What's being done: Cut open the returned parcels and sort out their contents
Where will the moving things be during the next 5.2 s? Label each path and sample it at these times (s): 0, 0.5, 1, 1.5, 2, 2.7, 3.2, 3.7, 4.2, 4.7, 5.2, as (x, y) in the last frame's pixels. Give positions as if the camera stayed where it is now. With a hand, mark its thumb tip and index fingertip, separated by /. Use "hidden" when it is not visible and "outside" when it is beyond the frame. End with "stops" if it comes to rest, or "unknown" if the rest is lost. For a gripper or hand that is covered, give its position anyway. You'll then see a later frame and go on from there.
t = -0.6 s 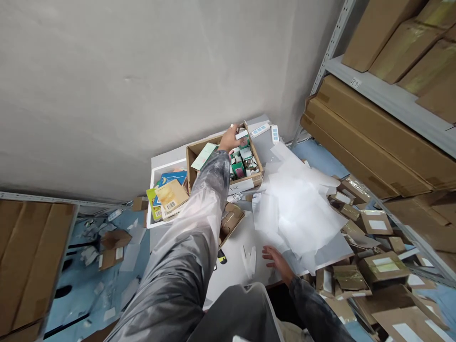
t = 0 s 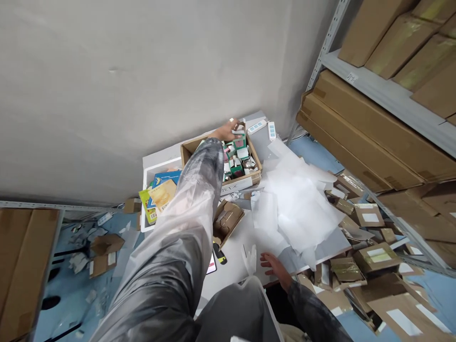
small open brown cardboard box: (227, 221) (227, 221) (227, 221) (230, 214) (234, 230) (210, 275) (189, 283) (242, 325) outside outside hidden
left hand: (244, 134)/(239, 125) (243, 137)/(239, 123) (244, 146)/(235, 131) (225, 233)/(214, 232) (227, 244)/(221, 237) (168, 327)/(182, 279) outside/(144, 277) outside/(163, 317) (438, 321)/(397, 228) (359, 282)/(341, 251) (291, 296)/(286, 292)
right hand: (263, 254)/(260, 255) (265, 258)/(263, 259) (268, 266)/(265, 268) (250, 216)/(250, 206) (251, 227)/(251, 227) (245, 293)/(245, 259) (243, 341)/(235, 292) outside unknown

